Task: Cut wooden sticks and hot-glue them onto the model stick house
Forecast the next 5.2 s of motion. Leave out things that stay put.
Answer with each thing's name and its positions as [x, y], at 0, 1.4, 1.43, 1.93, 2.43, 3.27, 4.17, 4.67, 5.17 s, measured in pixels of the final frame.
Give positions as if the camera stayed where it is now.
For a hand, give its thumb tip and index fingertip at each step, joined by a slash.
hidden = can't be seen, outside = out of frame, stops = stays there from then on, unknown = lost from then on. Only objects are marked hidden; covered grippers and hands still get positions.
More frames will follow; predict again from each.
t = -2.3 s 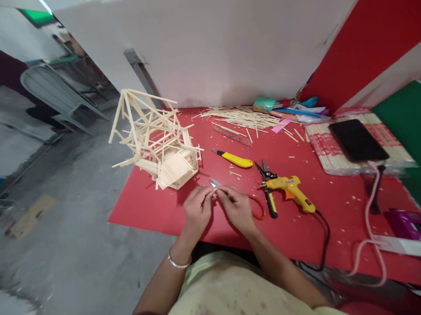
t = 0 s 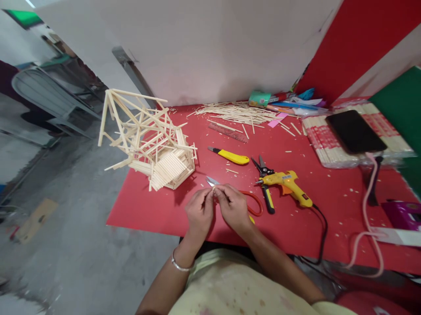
yellow hot glue gun: [285, 181] [285, 181] [285, 181] [285, 181] [285, 181] hidden [188, 166] [179, 163] [179, 163]
short wooden stick piece: [214, 189] [207, 196] [207, 196] [205, 201] [203, 205] [157, 206] [151, 194] stops
left hand: [211, 194]/[214, 191] [209, 197]/[209, 201] [208, 197]/[208, 201] [206, 200]/[205, 203] [201, 199]/[204, 202] [159, 207]/[163, 207] [151, 199]/[155, 197] stops
right hand: [218, 191]/[212, 191] [217, 192]/[214, 197] [218, 191]/[215, 197] [208, 200]/[207, 202] [209, 210]/[212, 213] unknown

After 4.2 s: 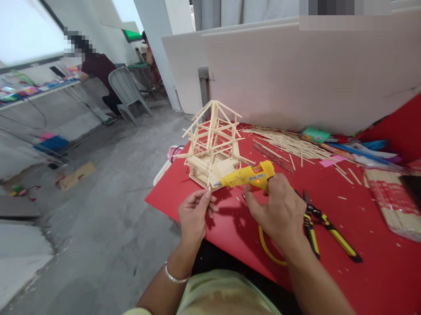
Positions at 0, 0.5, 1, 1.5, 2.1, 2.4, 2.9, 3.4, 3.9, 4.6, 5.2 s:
yellow hot glue gun: [253, 176] [245, 171] stops
right hand: [250, 187]/[262, 184] [250, 182]/[254, 175] [248, 183]/[253, 177] [246, 182]/[252, 177] [245, 180]/[251, 169] [246, 180]/[251, 168] [246, 181]/[250, 171] [247, 180]/[251, 171] [250, 179]/[254, 172] stops

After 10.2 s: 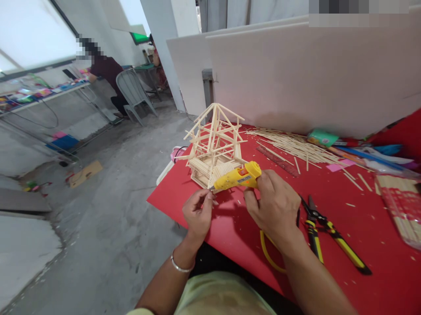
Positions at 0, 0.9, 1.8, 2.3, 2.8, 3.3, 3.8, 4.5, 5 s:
yellow hot glue gun: [243, 176] [244, 173] [359, 201] [367, 215] [333, 216] [332, 208] [246, 174] [261, 182] [248, 177]
short wooden stick piece: [211, 191] [210, 190] hidden hidden [273, 198] [246, 220] [231, 209] [213, 196] [212, 192]
left hand: [210, 194]/[213, 194] [209, 195]/[211, 194] [246, 211]/[249, 213] [272, 201]/[271, 201] [280, 201]/[276, 204] [249, 217]/[242, 217] [201, 208]/[199, 207] [210, 206]/[212, 198] [214, 200]/[213, 194]
right hand: [252, 186]/[253, 175] [252, 184]/[254, 175] [337, 214]/[363, 224] [344, 224]/[361, 234] [333, 229]/[342, 231] [319, 221]/[344, 211] [252, 189]/[261, 169] [256, 197]/[272, 182] [246, 192]/[258, 176]

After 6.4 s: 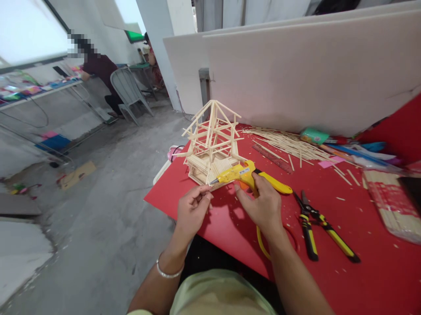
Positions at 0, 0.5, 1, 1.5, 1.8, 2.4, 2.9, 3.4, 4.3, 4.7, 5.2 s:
yellow hot glue gun: [240, 173] [240, 173] [241, 173] [242, 174] [242, 174] [243, 174] [243, 174] [245, 173] [261, 181] [253, 181] [261, 182]
short wooden stick piece: [209, 186] [209, 186] [210, 186] [210, 187] [210, 187] [210, 187] [210, 187] [210, 188] [209, 194] [204, 196] [216, 202]
left hand: [213, 195]/[212, 189] [212, 195]/[212, 189] [212, 194]/[212, 189] [211, 193]/[211, 188] [210, 193]/[211, 188] [211, 193]/[211, 188] [211, 193]/[211, 188] [210, 194]/[210, 188] [207, 197]/[204, 194] [203, 197]/[202, 197] [218, 202]/[214, 205]
right hand: [238, 187]/[249, 173] [238, 186]/[249, 173] [239, 186]/[251, 173] [239, 187]/[251, 173] [239, 187]/[252, 173] [240, 187]/[253, 174] [241, 187]/[253, 173] [243, 186]/[255, 173] [254, 196]/[270, 181] [246, 196]/[261, 184] [253, 197]/[269, 184]

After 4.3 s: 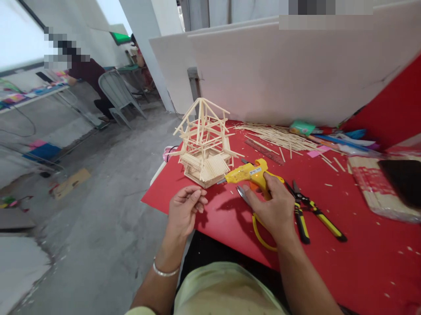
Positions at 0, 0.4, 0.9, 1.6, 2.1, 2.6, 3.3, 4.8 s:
yellow hot glue gun: [252, 172] [244, 173] [252, 174] [230, 196] [249, 196] [256, 191] [264, 186] [319, 205]
short wooden stick piece: [203, 189] [198, 191] [211, 197] [202, 190] hidden hidden hidden hidden
model stick house: [205, 144] [205, 144] [205, 144] [205, 144] [205, 144] [205, 144] [205, 144] [202, 154]
left hand: [201, 192]/[199, 189] [197, 192]/[196, 192] [212, 196]/[209, 200] [209, 190]/[211, 189] [212, 199]/[211, 202] [225, 204]/[226, 205] [211, 202]/[209, 201] [196, 188]/[193, 186]
right hand: [246, 187]/[260, 172] [238, 188]/[251, 175] [245, 188]/[259, 175] [230, 199]/[233, 192] [244, 201]/[249, 197] unknown

